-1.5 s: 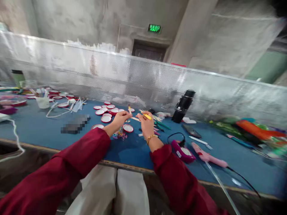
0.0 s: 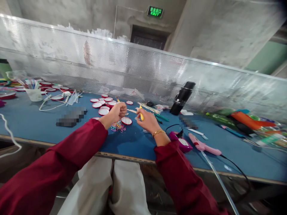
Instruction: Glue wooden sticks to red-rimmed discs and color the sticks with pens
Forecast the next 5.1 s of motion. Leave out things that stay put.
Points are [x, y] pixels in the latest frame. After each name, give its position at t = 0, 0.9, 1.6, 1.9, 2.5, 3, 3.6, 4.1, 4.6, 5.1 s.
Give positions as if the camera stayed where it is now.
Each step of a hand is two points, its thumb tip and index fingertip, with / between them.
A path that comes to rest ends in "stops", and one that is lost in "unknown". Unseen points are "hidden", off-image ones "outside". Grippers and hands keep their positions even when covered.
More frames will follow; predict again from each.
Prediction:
wooden stick with colored tip: [119, 102] [118, 102] [120, 103] [120, 102] [120, 102] [120, 102] [126, 101] [132, 106] [143, 104] [136, 104]
yellow pen: [141, 115] [142, 110] [141, 112] [141, 111] [140, 111] [148, 129] stops
left hand: [127, 107]/[122, 107] [130, 104]/[125, 107] [132, 106]/[127, 109] [131, 105]/[126, 109] [132, 105]/[127, 108] [126, 105]/[125, 107] [128, 104]/[130, 106] [135, 110]/[136, 115] [127, 106]/[128, 110] [130, 109]/[132, 108]
right hand: [138, 119]/[137, 114] [144, 108]/[140, 105] [140, 110]/[139, 110] [140, 110]/[138, 109] [141, 109]/[139, 109] [145, 121]/[146, 120] [141, 126]/[142, 124] [131, 107]/[129, 109] [142, 105]/[141, 106] [136, 108]/[135, 111]

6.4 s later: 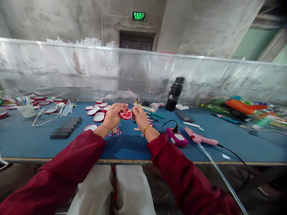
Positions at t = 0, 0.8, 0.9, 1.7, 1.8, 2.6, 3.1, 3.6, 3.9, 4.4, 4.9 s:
wooden stick with colored tip: [136, 103] [135, 102] [135, 102] [129, 106] [128, 105] [123, 106] [126, 110] [128, 110] [128, 109] [121, 114] [121, 120]
red-rimmed white disc: [126, 113] [128, 115] [128, 116] [125, 129] stops
pink hot glue gun: [198, 139] [198, 139] [198, 139] [198, 139] [198, 139] hidden hidden [197, 137] [209, 129] [168, 108] [136, 118]
left hand: [123, 113]/[125, 113] [129, 117]/[127, 112] [130, 118]/[129, 113] [125, 112]/[127, 111] [125, 111]/[127, 110] [124, 109]/[123, 110] [130, 115]/[126, 116] [130, 116]/[128, 116] [130, 115]/[128, 115] [124, 116]/[122, 115] [119, 113]/[121, 113]
right hand: [133, 109]/[132, 110] [135, 108]/[134, 111] [135, 108]/[134, 110] [130, 110]/[128, 111] [129, 110]/[127, 111] [150, 102]/[147, 100] unknown

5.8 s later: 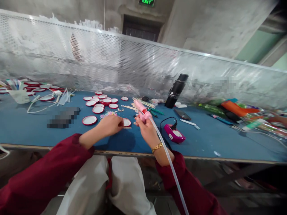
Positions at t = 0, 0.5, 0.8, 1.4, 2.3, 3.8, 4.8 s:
wooden stick with colored tip: [126, 127] [131, 120] [133, 113] [127, 112] [120, 112] [119, 113] [124, 117]
pink hot glue gun: [143, 111] [143, 113] [152, 111] [143, 116] [131, 131] [132, 140] [145, 122]
left hand: [122, 126]/[122, 127] [129, 121]/[128, 118] [128, 116]/[127, 110] [124, 110]/[121, 110] [119, 107]/[121, 107] [117, 105]/[119, 105] [120, 110]/[122, 110]
right hand: [137, 117]/[137, 116] [135, 119]/[137, 116] [139, 114]/[142, 113] [130, 116]/[134, 118] [135, 134]/[132, 126] [134, 144]/[131, 135] [135, 127]/[134, 123]

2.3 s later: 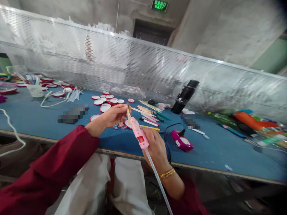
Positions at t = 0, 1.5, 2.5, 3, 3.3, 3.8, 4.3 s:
wooden stick with colored tip: [129, 113] [127, 114] [132, 119] [129, 119] stops
pink hot glue gun: [139, 133] [138, 143] [154, 125] [147, 141] [149, 139] stops
right hand: [142, 137]/[139, 129] [141, 147]/[138, 138] [143, 129]/[142, 126] [143, 145]/[142, 141] [145, 144]/[141, 137] [146, 143]/[142, 143] [146, 142]/[142, 142]

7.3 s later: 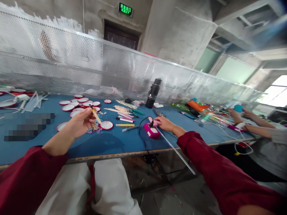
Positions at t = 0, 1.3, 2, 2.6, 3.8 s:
wooden stick with colored tip: [96, 115] [92, 127] [94, 132] [103, 121] [109, 111]
left hand: [92, 110]/[93, 109] [91, 118]/[94, 120] [92, 120]/[97, 123] [57, 95]/[69, 101] unknown

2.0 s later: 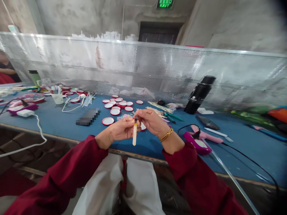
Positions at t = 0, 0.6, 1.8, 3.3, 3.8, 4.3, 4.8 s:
wooden stick with colored tip: [135, 133] [141, 122] [145, 114] [149, 113] [155, 109] [153, 111] [152, 111]
left hand: [135, 121]/[137, 124] [107, 96]/[113, 101] unknown
right hand: [137, 112]/[136, 117] [144, 110]/[144, 114] [151, 104]/[151, 109] [156, 105]/[155, 109] [160, 103]/[161, 108] stops

